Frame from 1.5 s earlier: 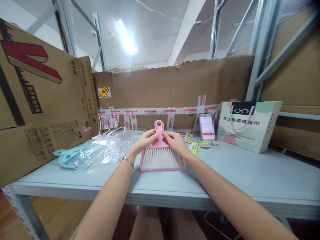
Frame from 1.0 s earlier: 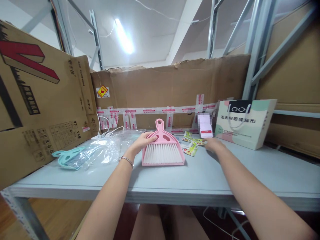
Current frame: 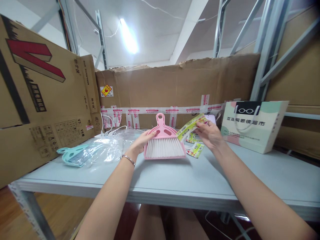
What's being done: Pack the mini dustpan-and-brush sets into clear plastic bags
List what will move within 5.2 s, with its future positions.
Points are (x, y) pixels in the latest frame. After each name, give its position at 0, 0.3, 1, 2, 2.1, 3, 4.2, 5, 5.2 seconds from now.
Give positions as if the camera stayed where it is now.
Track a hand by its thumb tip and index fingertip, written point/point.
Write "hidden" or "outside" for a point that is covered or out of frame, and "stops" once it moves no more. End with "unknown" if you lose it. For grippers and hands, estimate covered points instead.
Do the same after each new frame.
pink dustpan and brush set: (163, 141) (165, 143) (166, 139) (164, 133) (161, 128) (190, 122) (182, 129) (176, 133) (172, 137)
yellow-green label card: (190, 126) (199, 126) (166, 146) (168, 137) (166, 130) (196, 123) (191, 125) (184, 128) (176, 134)
clear plastic bag: hidden hidden hidden hidden hidden (127, 141) (150, 135) (151, 119) (162, 124)
left hand: (159, 132)/(160, 131) (161, 134)/(163, 135) (165, 136)/(165, 134) (161, 136)/(159, 126) (157, 130)/(154, 122) (146, 137)/(146, 136) (151, 138)/(152, 139) (157, 130)/(160, 132) (162, 132)/(164, 135)
right hand: (197, 123)/(202, 120) (195, 122)/(194, 124) (159, 145)/(165, 137) (174, 134)/(175, 132) (180, 127)/(178, 129) (191, 127)/(194, 123) (187, 130)/(187, 125) (180, 134)/(180, 129) (174, 136)/(174, 133)

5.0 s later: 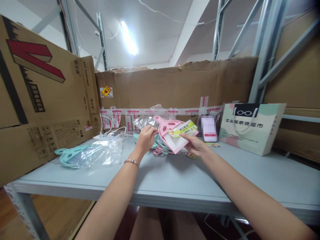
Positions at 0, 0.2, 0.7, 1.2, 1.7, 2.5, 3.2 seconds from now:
pink dustpan and brush set: (175, 134) (171, 138) (174, 131) (169, 134) (164, 136) (165, 132) (167, 129)
yellow-green label card: (183, 130) (175, 135) (180, 131) (172, 136) (166, 136) (170, 135) (171, 129)
clear plastic bag: (150, 121) (161, 125) (165, 123) (169, 129) (163, 135) (166, 133) (167, 130)
left hand: (156, 131)/(159, 133) (161, 134)/(163, 136) (158, 126)/(141, 117) (165, 136)/(160, 127) (158, 135)/(158, 136) (158, 136)/(158, 136) (162, 137)/(160, 132)
right hand: (179, 135)/(179, 131) (173, 138)/(173, 134) (176, 133)/(179, 130) (182, 130)/(183, 131) (178, 138)/(175, 135) (178, 141)/(177, 137) (181, 131)/(180, 128)

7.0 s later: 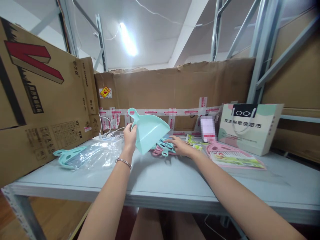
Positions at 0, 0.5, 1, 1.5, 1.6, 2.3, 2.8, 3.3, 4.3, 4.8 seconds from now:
teal dustpan: (150, 131) (151, 132) (146, 127) (157, 138) (164, 141) (170, 149) (171, 152) (161, 144) (161, 148) (162, 148)
teal hand brush: (166, 145) (168, 145) (184, 134) (169, 149) (166, 149) (169, 148) (170, 151) (161, 143) (160, 146) (161, 147)
yellow-green label card: (197, 147) (197, 147) (197, 147) (197, 147) hidden hidden hidden (195, 156) (206, 159) (206, 161)
left hand: (138, 125)/(138, 125) (140, 126)/(141, 125) (132, 124)/(132, 123) (151, 130)/(153, 127) (159, 133)/(162, 130) (166, 139)/(169, 137) (166, 140)/(168, 140) (156, 134)/(155, 132) (158, 139)/(155, 143) (159, 138)/(156, 142)
right hand: (172, 148)/(165, 142) (179, 152)/(170, 148) (198, 118)/(199, 120) (177, 124)/(182, 120) (170, 128)/(175, 122) (167, 132)/(168, 135) (170, 129)/(169, 133) (190, 153)/(192, 146) (199, 149)/(198, 139) (201, 160)/(194, 150)

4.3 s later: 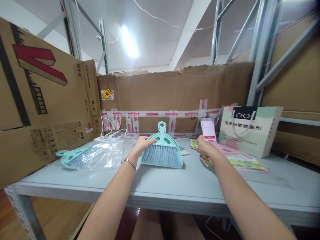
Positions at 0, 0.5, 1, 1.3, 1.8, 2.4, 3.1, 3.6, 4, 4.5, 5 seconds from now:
teal dustpan: (162, 149) (163, 149) (161, 149) (163, 142) (165, 136) (163, 133) (165, 135) (166, 136) (163, 138) (166, 140) (162, 129)
teal hand brush: (162, 147) (162, 148) (161, 148) (162, 141) (164, 134) (162, 131) (165, 135) (166, 136) (163, 138) (166, 140) (162, 129)
yellow-green label card: (206, 160) (206, 163) (190, 129) (166, 142) (166, 140) (166, 134) (168, 131) (172, 133) (197, 130) (170, 152) (166, 137)
left hand: (159, 141)/(156, 144) (160, 140)/(157, 143) (159, 138)/(155, 142) (158, 134)/(156, 135) (160, 139)/(157, 131) (160, 136)/(153, 129) (161, 133)/(155, 130) (161, 135)/(157, 133) (159, 134)/(157, 136) (165, 137)/(164, 137) (158, 135)/(154, 130)
right hand: (199, 150)/(198, 140) (201, 162)/(194, 152) (188, 133)/(186, 130) (164, 148)/(153, 140) (165, 146)/(170, 126) (172, 133)/(180, 132) (187, 126)/(187, 127) (183, 127)/(187, 128) (204, 121)/(206, 115) (165, 145)/(163, 139) (178, 130)/(195, 123)

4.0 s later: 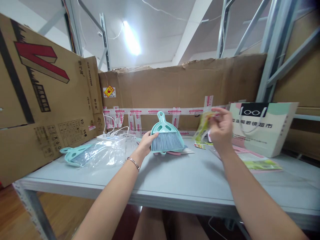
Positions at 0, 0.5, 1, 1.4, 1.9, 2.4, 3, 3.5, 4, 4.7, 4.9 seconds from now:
teal dustpan: (166, 136) (170, 138) (164, 127) (170, 129) (158, 140) (162, 144) (163, 138) (166, 134) (163, 139) (160, 133) (162, 137)
teal hand brush: (166, 136) (169, 138) (164, 126) (170, 128) (158, 139) (160, 142) (163, 136) (166, 132) (162, 137) (160, 132) (162, 135)
yellow-green label card: (202, 128) (173, 151) (169, 135) (177, 134) (170, 140) (170, 139) (173, 140) (172, 139) (162, 137) (159, 132) (161, 135)
clear plastic bag: (109, 152) (109, 152) (109, 152) (109, 152) (119, 150) (138, 133) (158, 131) (164, 128) (161, 135) (161, 136) (162, 139)
left hand: (162, 132)/(160, 134) (168, 135)/(167, 135) (161, 132)/(157, 128) (161, 132)/(158, 130) (111, 141)/(116, 142) (143, 140)/(146, 142) (161, 143)/(163, 146) (165, 141)/(161, 137) (155, 141)/(152, 139) (152, 138)/(152, 143) (147, 134)/(148, 135)
right hand: (210, 119)/(212, 111) (168, 144)/(166, 137) (182, 128)/(200, 120) (174, 135)/(175, 133) (168, 141)/(166, 138) (167, 144)/(165, 141) (168, 140)/(169, 138) (168, 138)/(169, 137) (175, 135)/(176, 136) (172, 140)/(172, 139) (174, 138)/(175, 139)

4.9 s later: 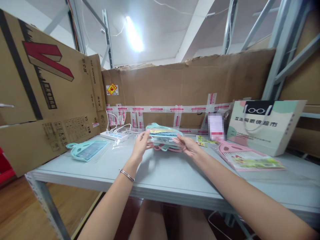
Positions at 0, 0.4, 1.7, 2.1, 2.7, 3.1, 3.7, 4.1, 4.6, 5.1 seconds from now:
teal dustpan: (163, 133) (163, 126) (166, 129) (226, 138) (235, 149) (243, 151) stops
teal hand brush: (163, 132) (163, 125) (166, 127) (225, 136) (234, 147) (242, 149) stops
yellow-green label card: (162, 131) (165, 125) (166, 134) (227, 140) (235, 153) (243, 151) stops
clear plastic bag: (163, 135) (164, 127) (166, 130) (227, 138) (237, 150) (245, 153) stops
clear plastic bag: hidden hidden hidden (156, 134) (153, 133) (125, 133) (117, 140) stops
teal dustpan: hidden hidden hidden (154, 138) (154, 138) (154, 138) (152, 135) (153, 122) (174, 153) (172, 146)
teal hand brush: hidden hidden hidden (173, 143) (173, 143) (173, 143) (180, 132) (205, 124) (192, 159) (187, 152)
left hand: (149, 130)/(150, 132) (156, 134)/(153, 135) (156, 137)/(148, 127) (148, 132)/(147, 130) (148, 133)/(151, 136) (119, 125)/(121, 125) (160, 145)/(158, 145) (136, 107)/(135, 115) (164, 119)/(161, 121) (169, 125)/(172, 126)
right hand: (175, 135)/(176, 136) (176, 131)/(173, 127) (173, 132)/(177, 125) (239, 133)/(241, 137) (244, 143)/(260, 137) (186, 141)/(183, 135) (178, 134)/(174, 131) (210, 109)/(211, 114) (179, 138)/(179, 142) (174, 133)/(178, 137)

